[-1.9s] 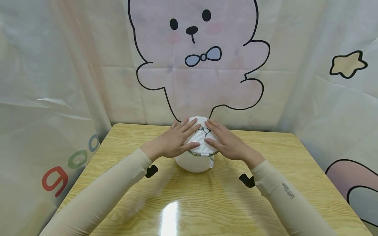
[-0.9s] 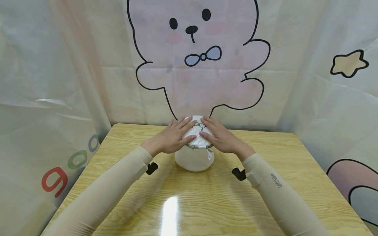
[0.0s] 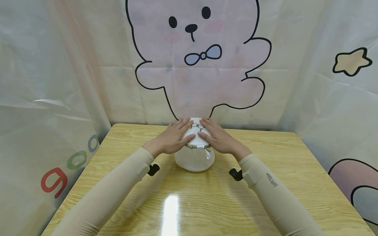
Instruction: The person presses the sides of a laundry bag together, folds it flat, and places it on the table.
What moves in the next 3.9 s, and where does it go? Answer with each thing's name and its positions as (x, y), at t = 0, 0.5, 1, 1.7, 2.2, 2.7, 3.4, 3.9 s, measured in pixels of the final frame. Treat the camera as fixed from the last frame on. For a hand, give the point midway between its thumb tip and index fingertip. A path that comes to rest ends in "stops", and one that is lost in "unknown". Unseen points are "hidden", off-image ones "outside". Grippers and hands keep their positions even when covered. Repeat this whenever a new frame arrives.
white round mesh laundry bag: (196, 143) hidden hidden (196, 146) (196, 147) (196, 148) stops

